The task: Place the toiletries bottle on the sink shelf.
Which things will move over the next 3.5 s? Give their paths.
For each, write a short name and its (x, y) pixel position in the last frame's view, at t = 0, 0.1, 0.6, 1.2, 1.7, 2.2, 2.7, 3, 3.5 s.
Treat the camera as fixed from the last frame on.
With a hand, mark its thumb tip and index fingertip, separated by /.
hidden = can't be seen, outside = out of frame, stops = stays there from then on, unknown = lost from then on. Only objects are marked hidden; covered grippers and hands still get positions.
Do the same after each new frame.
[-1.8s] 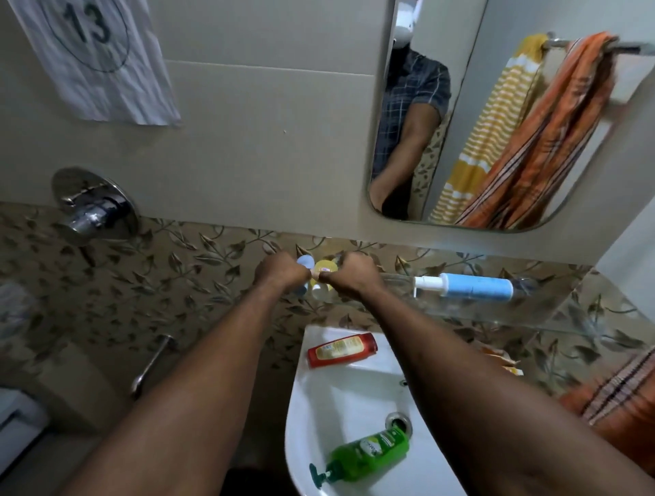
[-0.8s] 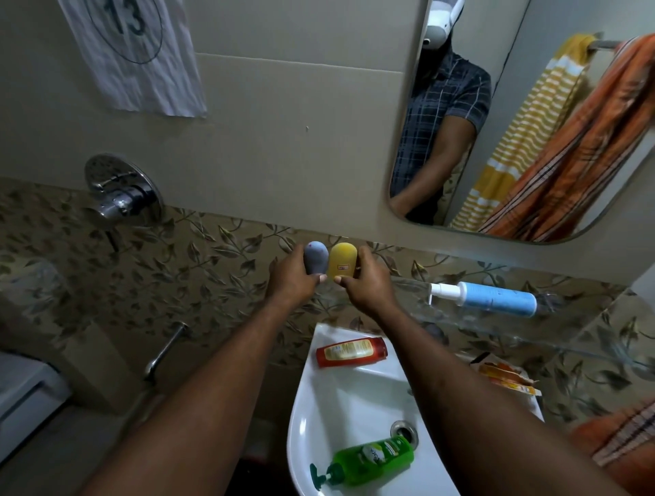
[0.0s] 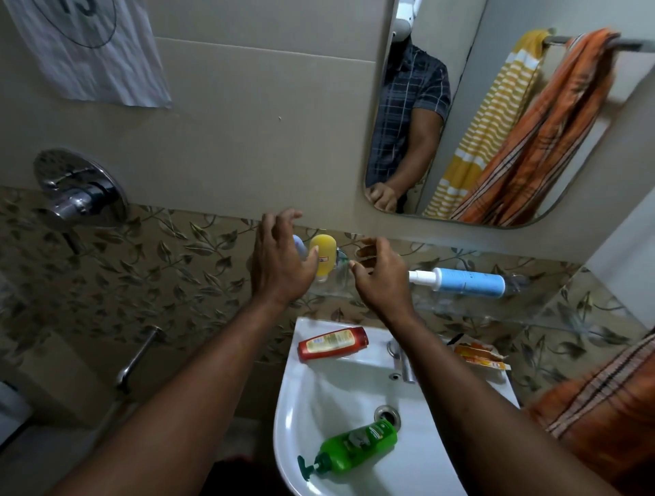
light blue bottle with white pump: (462, 282) (462, 282) (465, 287) (488, 267) (502, 270) (506, 270) (506, 267) (505, 272) (505, 272)
left hand: (314, 252)/(297, 216) (345, 247)/(337, 223) (442, 290)/(438, 287) (510, 269)/(488, 254) (506, 279)/(499, 252) (514, 285)/(500, 256) (503, 287)/(484, 252) (460, 306)/(465, 294) (353, 438)/(338, 418)
right hand: (352, 263)/(363, 247) (369, 259)/(378, 245) (465, 300)/(469, 271) (488, 287)/(500, 253) (500, 291)/(509, 266) (499, 294)/(515, 261) (494, 298)/(548, 269) (477, 330)/(485, 317) (360, 439)/(380, 442)

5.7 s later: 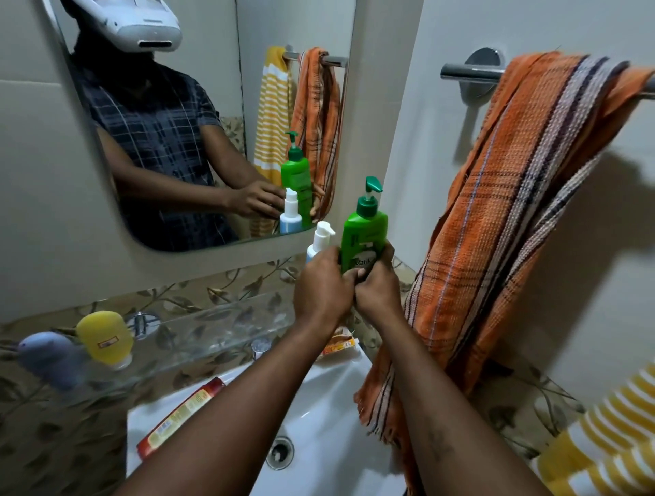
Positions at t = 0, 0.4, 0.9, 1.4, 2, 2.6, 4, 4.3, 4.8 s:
light blue bottle with white pump: (316, 255) (319, 263) (323, 264) (328, 264) (326, 269) stops
red shampoo bottle: (180, 417) (180, 417) (180, 417) (180, 417) (180, 417) (183, 413) (186, 361) (172, 311) (165, 303)
left hand: (359, 265)/(344, 261) (325, 269)/(308, 273) (332, 290)/(312, 261) (336, 287)/(316, 262) (294, 311)/(287, 286) (177, 437)/(172, 412) (182, 364)/(174, 359) (161, 345)/(153, 331) (163, 354)/(151, 329)
right hand: (358, 274)/(372, 248) (335, 282)/(369, 246) (337, 281)/(372, 243) (338, 283)/(377, 243) (316, 322)/(316, 313) (200, 439)/(209, 436) (196, 376)/(189, 349) (185, 325)/(178, 298) (175, 322)/(172, 290)

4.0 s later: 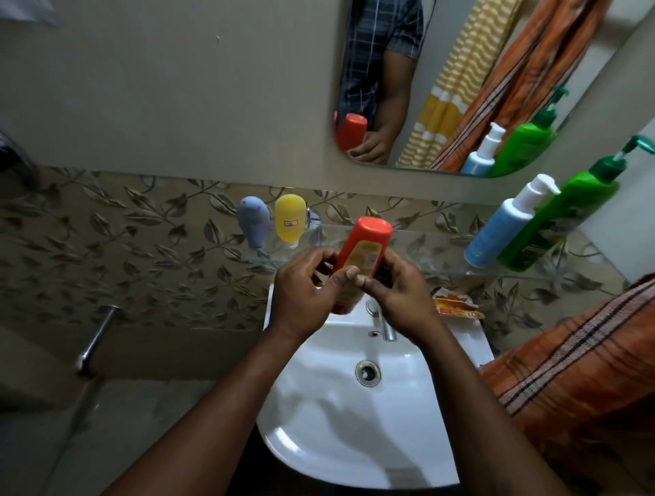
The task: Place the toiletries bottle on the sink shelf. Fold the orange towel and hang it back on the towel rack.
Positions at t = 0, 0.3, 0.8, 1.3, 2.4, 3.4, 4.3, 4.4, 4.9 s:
red shampoo bottle: (359, 262) (358, 214) (346, 205) (342, 201) (343, 207) stops
orange plaid towel: (583, 363) (583, 363) (583, 363) (583, 363) (583, 363) outside outside outside outside
left hand: (351, 263)/(340, 257) (336, 241)/(333, 226) (329, 249)/(326, 224) (329, 251)/(325, 229) (507, 229)/(503, 223) outside unknown
right hand: (354, 279)/(357, 253) (357, 232)/(359, 205) (344, 226)/(348, 197) (338, 231)/(341, 201) (543, 245)/(553, 229) outside unknown

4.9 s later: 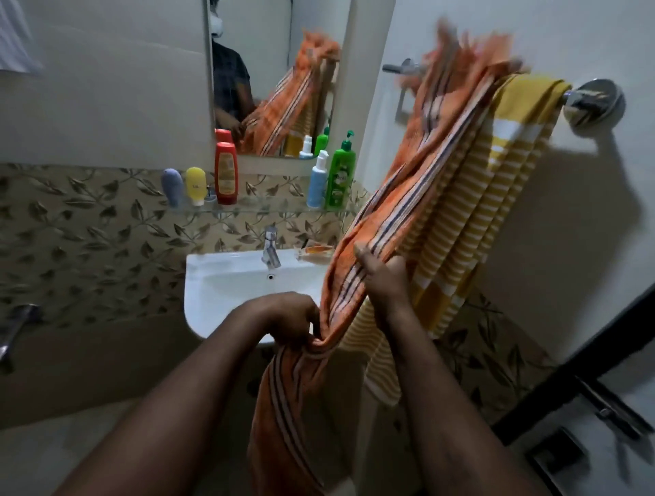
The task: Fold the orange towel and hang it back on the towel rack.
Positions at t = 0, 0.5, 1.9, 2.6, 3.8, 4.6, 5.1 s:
orange plaid towel: (353, 271) (283, 375) (298, 367) (301, 416) (307, 374) (307, 379) (315, 362)
left hand: (303, 334)/(321, 337) (266, 322)/(275, 325) (273, 271)/(274, 292) (273, 311)/(284, 272) (293, 290)/(294, 289) (307, 295)/(308, 288) (279, 290)/(277, 294)
right hand: (354, 244)/(355, 252) (332, 278)/(332, 279) (347, 291)/(337, 294) (300, 325)/(294, 318) (351, 285)/(358, 278) (313, 306)/(309, 278) (338, 280)/(339, 277)

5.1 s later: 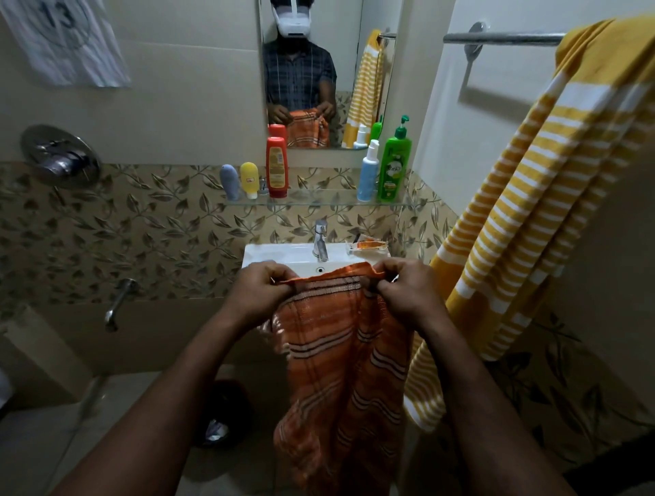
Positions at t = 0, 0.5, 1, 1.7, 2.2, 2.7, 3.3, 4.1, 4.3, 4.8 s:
orange plaid towel: (340, 363) (325, 358) (329, 360) (336, 384) (337, 379) (334, 375) (299, 381) (315, 382) (322, 383) (311, 383)
left hand: (301, 285)/(298, 290) (320, 252)/(322, 261) (301, 257)/(304, 253) (285, 230)/(295, 245) (356, 285)/(360, 294) (341, 270)/(344, 280) (319, 282)/(325, 287) (327, 279)/(328, 285) (351, 300)/(346, 303) (330, 279)/(329, 292)
right hand: (365, 280)/(366, 276) (334, 283)/(337, 280) (362, 267)/(364, 275) (381, 259)/(391, 255) (382, 235)/(377, 265) (361, 291)/(369, 296) (359, 295)/(358, 298) (358, 295)/(358, 297) (352, 280)/(351, 280) (357, 299)/(354, 299)

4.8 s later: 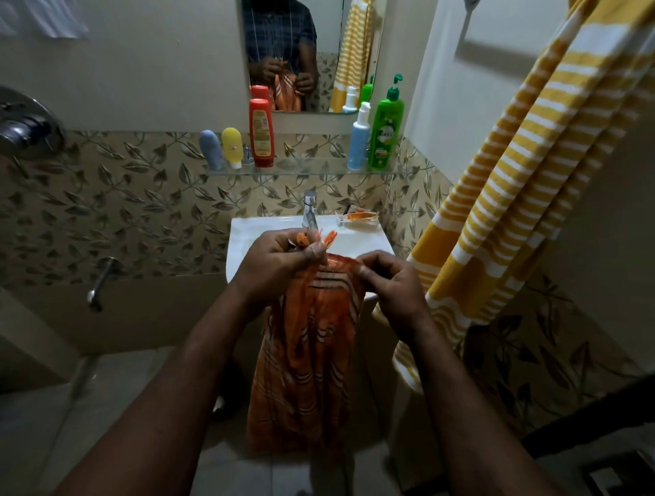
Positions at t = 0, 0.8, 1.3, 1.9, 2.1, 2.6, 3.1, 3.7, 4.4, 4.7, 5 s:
left hand: (326, 247)/(325, 260) (321, 252)/(323, 257) (335, 243)/(336, 257) (337, 252)/(338, 262) (326, 250)/(325, 259) (329, 229)/(330, 242) (338, 231)/(335, 241) (336, 241)/(333, 250) (333, 246)/(333, 254) (322, 250)/(320, 260) (343, 273)/(344, 268)
right hand: (354, 267)/(351, 267) (359, 258)/(360, 258) (339, 290)/(332, 280) (345, 255)/(346, 256) (348, 269)/(346, 271) (341, 267)/(337, 267) (341, 235)/(341, 243) (341, 237)/(339, 238) (344, 244)/(345, 247) (357, 275)/(347, 271) (344, 261)/(342, 266)

